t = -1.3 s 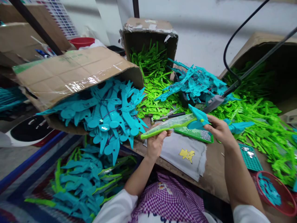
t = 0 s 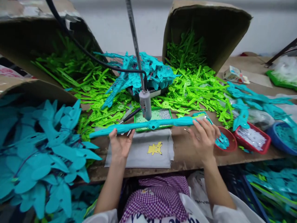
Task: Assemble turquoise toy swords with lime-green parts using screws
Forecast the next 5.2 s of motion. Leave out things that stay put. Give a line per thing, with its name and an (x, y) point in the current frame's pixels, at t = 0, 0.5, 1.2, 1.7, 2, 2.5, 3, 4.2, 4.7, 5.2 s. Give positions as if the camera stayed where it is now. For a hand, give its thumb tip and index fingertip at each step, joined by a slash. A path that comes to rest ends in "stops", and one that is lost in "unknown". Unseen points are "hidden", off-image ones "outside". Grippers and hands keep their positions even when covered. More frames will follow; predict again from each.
turquoise toy with lime-green blades: (153, 125) (156, 127) (154, 125) (160, 125) (158, 125) (155, 128) (154, 130) (151, 133) (149, 134) (152, 138)
left hand: (117, 128)/(121, 126) (118, 128)/(124, 126) (117, 144)/(116, 138) (120, 134)/(122, 131) (120, 132)/(121, 128) (167, 136)/(175, 135) (169, 127)/(174, 127) (151, 123)/(161, 125) (155, 126)/(163, 127) (167, 139)/(171, 132)
right hand: (193, 131)/(195, 123) (178, 133)/(178, 123) (159, 131)/(154, 127) (159, 131)/(155, 127) (157, 131)/(154, 127) (150, 135)/(146, 132) (167, 179)/(166, 176) (245, 134)/(228, 123) (243, 135)/(227, 127) (235, 140)/(223, 134)

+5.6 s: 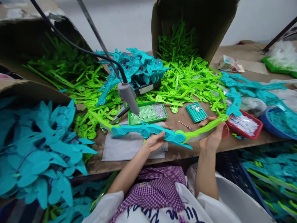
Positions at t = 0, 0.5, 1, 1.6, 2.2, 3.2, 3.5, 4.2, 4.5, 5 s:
turquoise toy with lime-green blades: (147, 131) (154, 135) (162, 146) (136, 173) (125, 178) (125, 177) (124, 176) (123, 176) (123, 174) (144, 157)
small black-handled mallet: (121, 114) (121, 114) (121, 114) (121, 114) (117, 121) (156, 152) (159, 149) (161, 145) (171, 138) (169, 141)
left hand: (165, 132)/(168, 125) (150, 156)/(153, 150) (144, 148)/(148, 142) (128, 189)/(138, 170) (118, 197)/(127, 176) (119, 192)/(127, 174) (121, 191)/(127, 174) (118, 191)/(126, 173) (117, 191)/(125, 172) (144, 166)/(149, 153)
right hand: (226, 123)/(210, 121) (252, 144)/(221, 134) (228, 147)/(222, 146) (187, 137)/(181, 136) (114, 124)/(114, 123) (161, 158)/(155, 149) (165, 157)/(159, 148) (165, 151)/(159, 142) (175, 146)/(171, 136) (169, 156)/(170, 142)

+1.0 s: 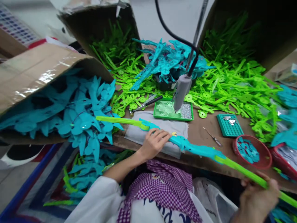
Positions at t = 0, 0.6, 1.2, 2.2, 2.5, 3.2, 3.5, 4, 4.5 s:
turquoise toy with lime-green blades: (182, 144) (151, 159) (139, 158) (139, 157) (139, 156) (138, 155) (138, 154) (161, 147) (167, 145)
small black-handled mallet: (148, 103) (148, 103) (146, 105) (176, 146) (180, 145) (180, 141) (192, 138) (191, 142) (168, 145)
left hand: (166, 139)/(172, 135) (140, 168)/(153, 156) (130, 170)/(142, 157) (131, 167)/(142, 155) (133, 167)/(142, 155) (131, 166)/(141, 154) (130, 165)/(141, 153) (158, 156)/(166, 145) (125, 166)/(121, 156)
right hand: (268, 178)/(257, 173) (214, 146)/(205, 142) (141, 108)/(141, 107) (177, 155)/(173, 144) (181, 156)/(178, 145) (183, 150)/(179, 139) (196, 150)/(194, 139) (189, 157)/(192, 143) (167, 158)/(164, 147)

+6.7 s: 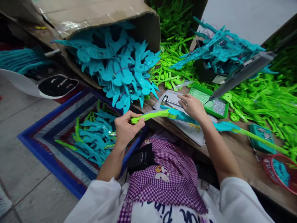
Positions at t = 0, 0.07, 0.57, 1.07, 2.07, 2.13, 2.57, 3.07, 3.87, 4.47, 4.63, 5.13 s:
turquoise toy with lime-green blades: (209, 125) (211, 123) (211, 117) (199, 116) (149, 145) (134, 141) (81, 143) (81, 142) hidden hidden hidden hidden
turquoise toy half-shell with wired LEDs: (200, 52) (200, 52) (200, 52) (200, 52) (200, 52) (200, 52) (200, 52) (200, 52) (200, 52) (200, 52) (209, 43) (196, 1)
left hand: (143, 119)/(141, 117) (141, 116)/(140, 116) (138, 108)/(136, 108) (139, 105)/(131, 101) (139, 148)/(137, 140) (121, 145)/(115, 137) (108, 140)/(103, 139) (95, 139)/(82, 139) (133, 82)/(125, 71) (191, 66)/(191, 51) (191, 60)/(191, 50) (202, 40)/(193, 36)
right hand: (179, 102)/(177, 97) (185, 105)/(182, 99) (251, 109)/(248, 99) (220, 121)/(218, 114) (210, 151)/(201, 142) (202, 149)/(191, 141) (115, 143)/(116, 141) (122, 156)/(115, 151) (170, 134)/(165, 133) (192, 131)/(185, 131) (195, 132)/(188, 132) (199, 126)/(192, 125)

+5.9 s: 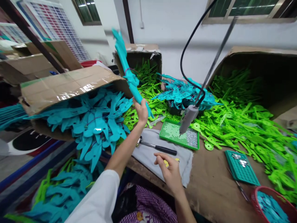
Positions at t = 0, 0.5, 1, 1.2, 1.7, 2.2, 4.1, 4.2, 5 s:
turquoise toy half-shell with wired LEDs: (131, 79) (156, 124) (159, 141) (163, 156) (206, 173) (194, 137) (187, 133) (186, 135) (191, 141)
teal tray of button batteries: (242, 168) (242, 168) (242, 168) (242, 168) (242, 168) (237, 159) (230, 156) stops
left hand: (144, 99)/(140, 95) (163, 158)/(153, 142) (177, 174)/(161, 155) (174, 196)/(163, 176) (195, 212)/(201, 190) (195, 168)/(193, 149) (190, 162)/(188, 144) stops
right hand: (159, 156)/(154, 154) (157, 143)/(158, 132) (170, 151)/(166, 146) (175, 173)/(171, 167) (229, 211)/(218, 188) (219, 161)/(227, 159) (251, 162)/(249, 160) (245, 160)/(244, 161) (189, 152)/(188, 152)

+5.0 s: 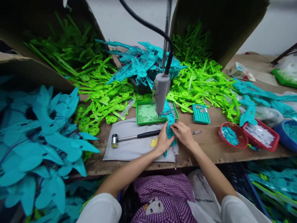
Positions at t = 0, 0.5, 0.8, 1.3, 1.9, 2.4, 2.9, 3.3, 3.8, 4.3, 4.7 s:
turquoise toy half-shell with wired LEDs: (169, 115) (168, 113) (168, 112) (167, 112) (169, 114) (168, 113) (167, 112) (170, 113) (179, 122) (175, 127) (197, 146)
small thin screwdriver: (195, 133) (195, 133) (195, 133) (195, 133) (195, 133) (195, 133) (195, 133) (205, 130) (220, 130) stops
right hand: (171, 128)/(170, 128) (179, 126)/(177, 122) (172, 128)/(170, 126) (204, 112)/(203, 111) (199, 113)/(199, 113) (174, 128)/(172, 127) (176, 137)/(170, 126) (199, 138)/(198, 130) (180, 126)/(179, 125) (182, 121)/(173, 121) (198, 137)/(192, 131)

